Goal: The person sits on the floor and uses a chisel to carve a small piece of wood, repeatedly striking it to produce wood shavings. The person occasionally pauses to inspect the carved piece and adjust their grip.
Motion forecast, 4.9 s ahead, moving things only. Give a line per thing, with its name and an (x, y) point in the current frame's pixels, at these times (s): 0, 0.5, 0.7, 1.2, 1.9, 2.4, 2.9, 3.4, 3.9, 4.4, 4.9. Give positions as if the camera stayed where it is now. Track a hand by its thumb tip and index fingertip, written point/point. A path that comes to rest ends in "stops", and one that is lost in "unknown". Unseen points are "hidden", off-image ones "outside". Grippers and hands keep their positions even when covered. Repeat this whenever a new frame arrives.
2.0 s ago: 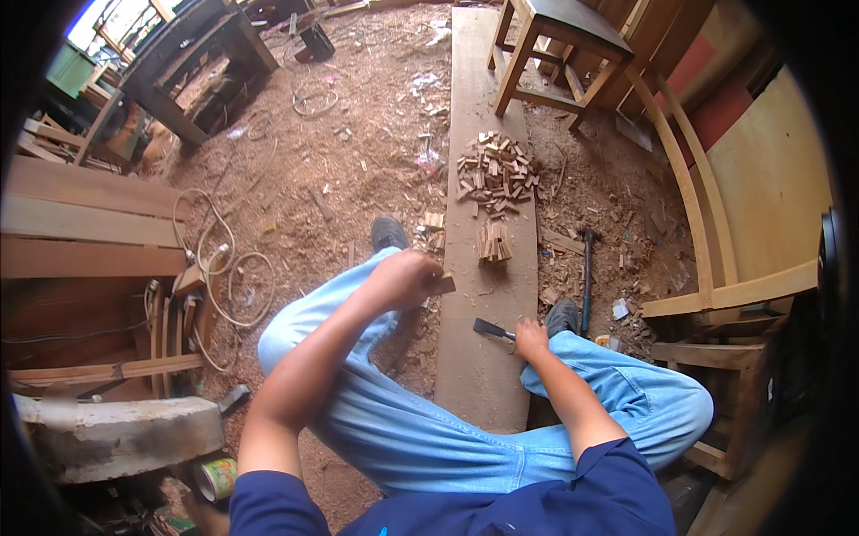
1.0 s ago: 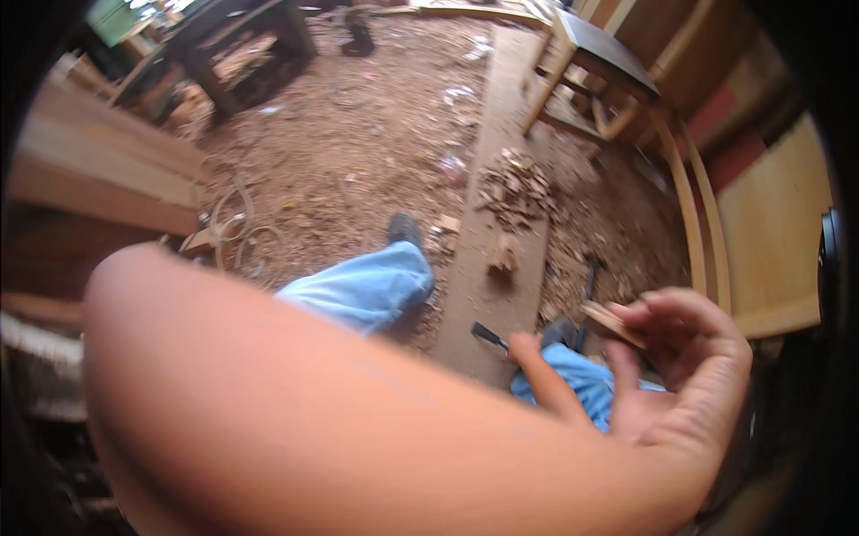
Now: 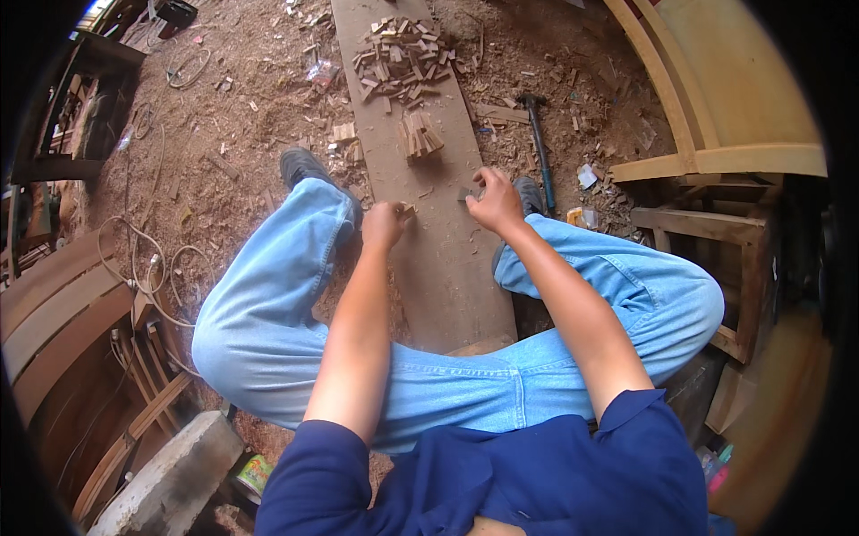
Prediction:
chisel with wooden handle: (474, 193) (472, 189) (472, 199) (439, 199) (434, 199) (431, 199) (440, 182) (446, 201) (443, 204) (441, 194) (452, 208)
small flat piece of wood: (407, 212) (418, 211) (420, 216) (433, 214) hidden hidden (439, 202) (431, 213) (436, 216) (439, 221) (441, 226)
left hand: (406, 216)/(402, 209) (410, 218)/(410, 209) (410, 219)/(412, 213) (425, 222)/(429, 221) (425, 218)/(420, 216) (422, 218)/(421, 220) (426, 204)/(433, 204) (421, 218)/(424, 218) (428, 220)/(427, 219) (436, 218)/(437, 220) (430, 224)/(431, 226)
right hand: (467, 195)/(479, 185) (472, 187)/(478, 184) (471, 194)/(472, 191) (438, 203)/(438, 197) (423, 206)/(425, 197) (434, 204)/(433, 195) (445, 184)/(441, 177) (450, 196)/(449, 194) (444, 205)/(444, 200) (443, 194)/(444, 192) (455, 198)/(456, 196)

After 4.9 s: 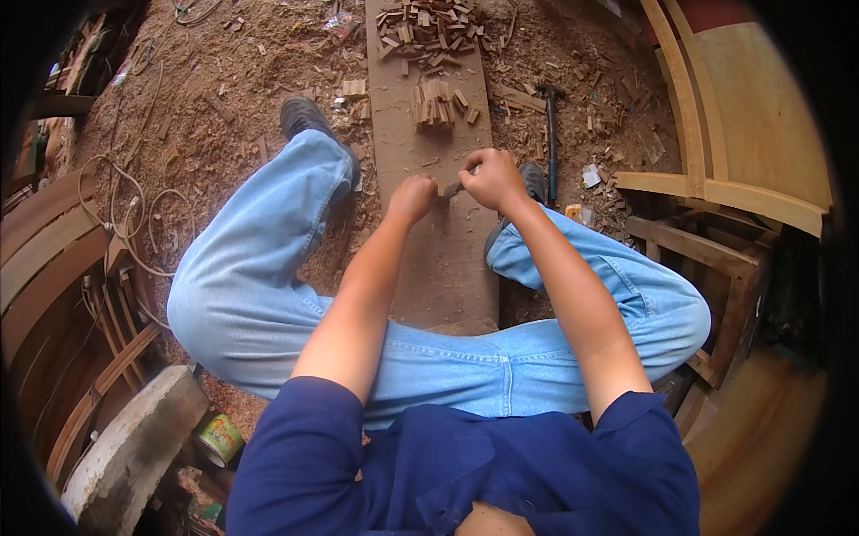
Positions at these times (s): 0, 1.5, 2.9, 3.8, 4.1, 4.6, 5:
chisel with wooden handle: (460, 182) (443, 171) (451, 174) (463, 153) (468, 168) (480, 154) (462, 167)
small flat piece of wood: (440, 198) hidden (440, 185) (450, 171) (452, 185) (468, 168) (454, 177)
left hand: (430, 195)/(429, 197) (432, 192)/(434, 190) (431, 189)/(432, 192) (437, 176)/(442, 177) (441, 191)/(442, 191) (449, 177)/(454, 175) (441, 182)/(444, 183)
right hand: (465, 173)/(466, 171) (445, 177)/(445, 169) (447, 172)/(450, 170) (457, 154)/(459, 152) (462, 163)/(467, 165) (466, 151)/(471, 153) (455, 163)/(462, 166)

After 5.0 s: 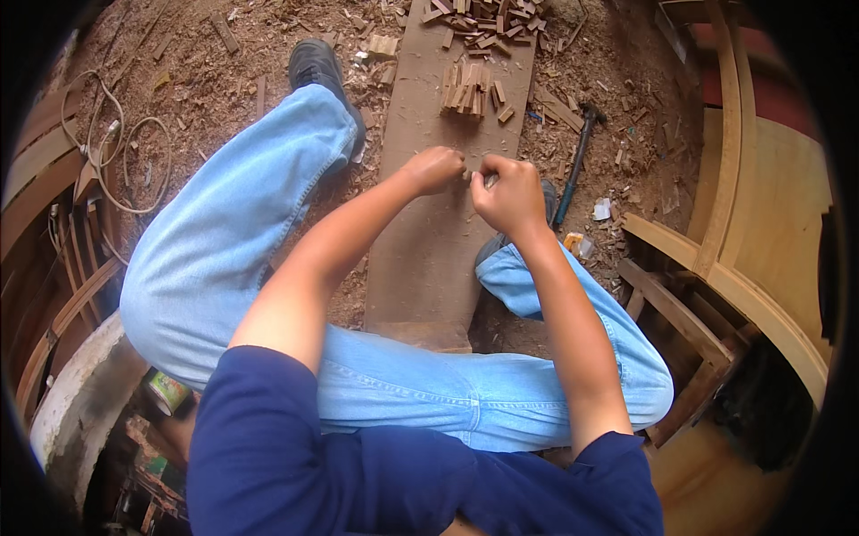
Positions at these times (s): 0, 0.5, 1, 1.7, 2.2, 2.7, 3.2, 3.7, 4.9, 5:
chisel with wooden handle: (486, 180) (491, 189) (525, 171) (500, 182) (522, 176) (497, 183) (501, 149) (493, 146) (499, 163) (502, 160)
small flat piece of wood: (466, 174) (465, 181) (490, 169) (491, 169) (492, 169) (472, 174) (463, 174) (463, 167) stops
left hand: (450, 175)/(453, 177) (454, 182)/(453, 183) (472, 172)/(474, 170) (462, 183)/(462, 184) (477, 172)/(475, 170) (460, 178)/(458, 175) (455, 174)/(453, 171) (453, 170)/(453, 166) (458, 179)/(460, 174) (457, 175)/(458, 170)
right hand: (479, 173)/(485, 177) (484, 171)/(489, 171) (514, 162)/(519, 166) (498, 169)/(507, 175) (517, 167)/(526, 173) (485, 179)/(502, 182) (554, 131)/(513, 126) (531, 142)/(502, 124) (506, 150)/(484, 152) (510, 149)/(488, 150)

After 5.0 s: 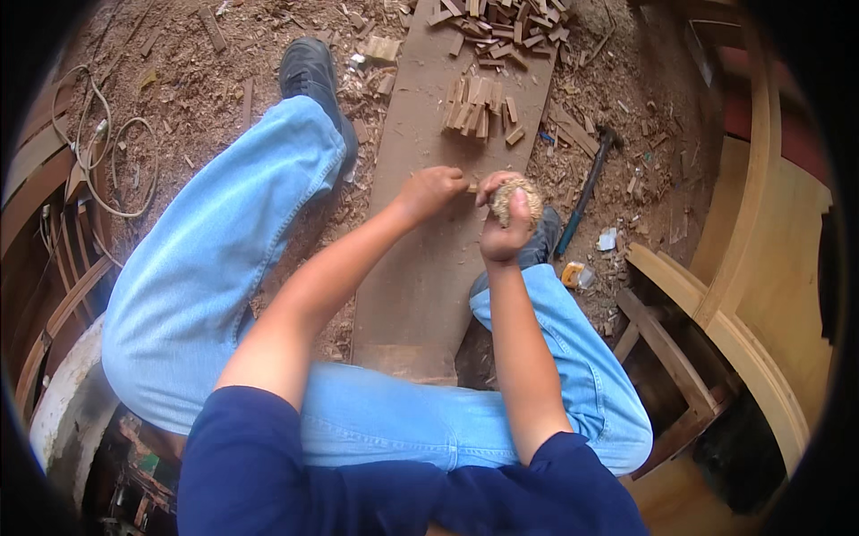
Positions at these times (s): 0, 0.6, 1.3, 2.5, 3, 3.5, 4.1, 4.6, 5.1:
chisel with wooden handle: (506, 200) (500, 206) (503, 196) (554, 206) (510, 194) (509, 179) (512, 176) (516, 174) (525, 180)
small flat piece of wood: (471, 188) hidden hidden (500, 183) (452, 180) (440, 173) (339, 133) (285, 181) (309, 194)
left hand: (457, 196)/(458, 190) (458, 191)/(464, 188) (461, 187)/(465, 184) (483, 187)/(482, 184) (442, 185)/(445, 180) (432, 180)/(425, 172) (330, 163)/(312, 146) (276, 212)/(283, 184) (300, 215)/(286, 196)
right hand: (517, 189)/(492, 185) (509, 192)/(488, 181) (513, 192)/(490, 178) (588, 214)/(554, 193) (528, 184)/(506, 179) (533, 152)/(510, 157) (518, 161)/(519, 153) (528, 167)/(530, 156) (555, 160)/(548, 159)

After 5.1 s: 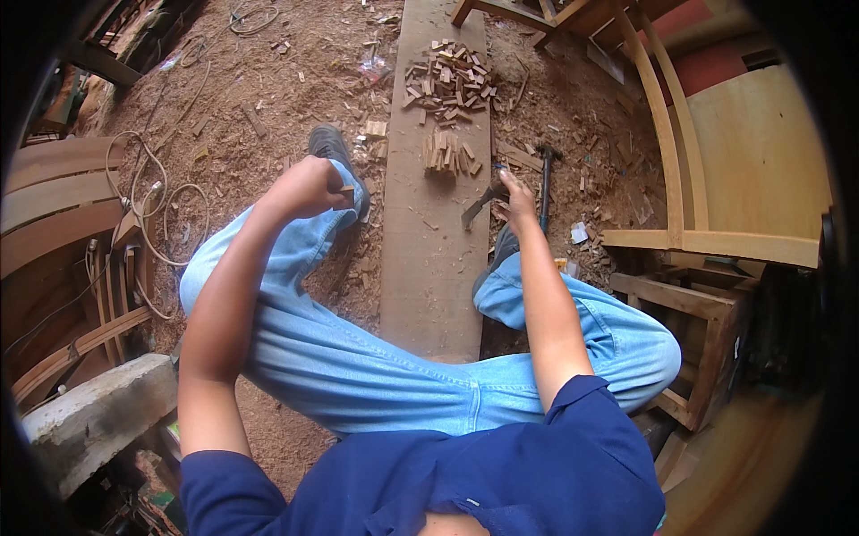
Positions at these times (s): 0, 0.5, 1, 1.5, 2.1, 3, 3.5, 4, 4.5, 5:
chisel with wooden handle: (489, 196) (496, 204) (488, 220) (491, 191) (479, 201) (471, 199) (484, 198) (502, 196) stops
small flat piece of wood: (346, 192) (350, 198) (345, 204) (350, 205) stops
left hand: (341, 203)/(331, 195) (346, 211)/(333, 201) (344, 215)/(329, 204) stops
right hand: (502, 172)/(501, 177) (511, 186)/(509, 192) (483, 223)/(493, 217) (493, 191)/(506, 190) (479, 193)/(489, 196) (474, 189)/(479, 197) (488, 188)/(494, 197) (508, 187)/(520, 194) (515, 182)/(518, 189) (501, 184)/(512, 191)

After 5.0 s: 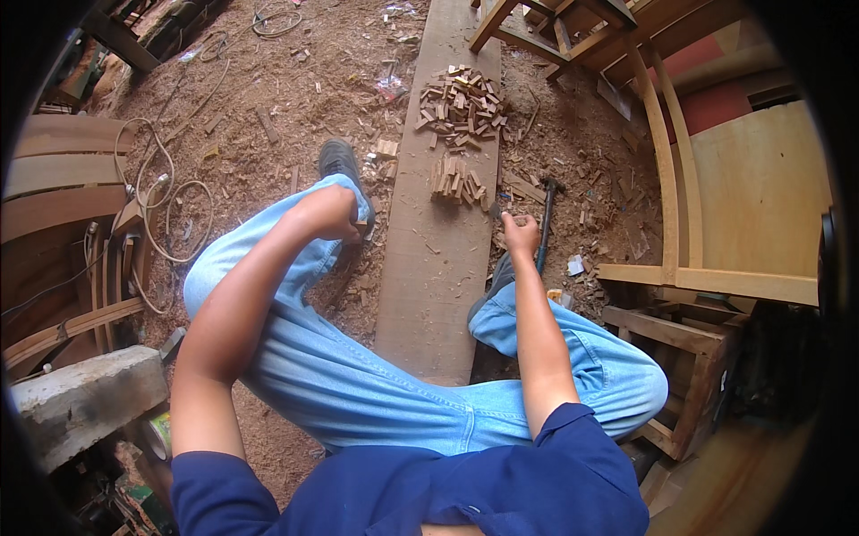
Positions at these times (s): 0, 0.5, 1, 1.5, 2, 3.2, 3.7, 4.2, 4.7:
chisel with wooden handle: (505, 218) (489, 216) (493, 220) (496, 216) (493, 213) (463, 271) stops
left hand: (351, 238)/(344, 226) (350, 238)/(344, 226) (351, 238)/(346, 226) (350, 238)/(343, 227) (350, 240)/(344, 227) (352, 239)/(346, 225) (345, 245)/(337, 232) (345, 245)/(336, 230) (333, 239)/(322, 230)
right hand: (505, 213)/(514, 221) (491, 213)/(500, 219) (498, 213)/(508, 220) (501, 209)/(507, 218) (500, 210)/(506, 217) (415, 242)/(415, 234) outside (501, 529)/(477, 533) (589, 487)/(587, 498)

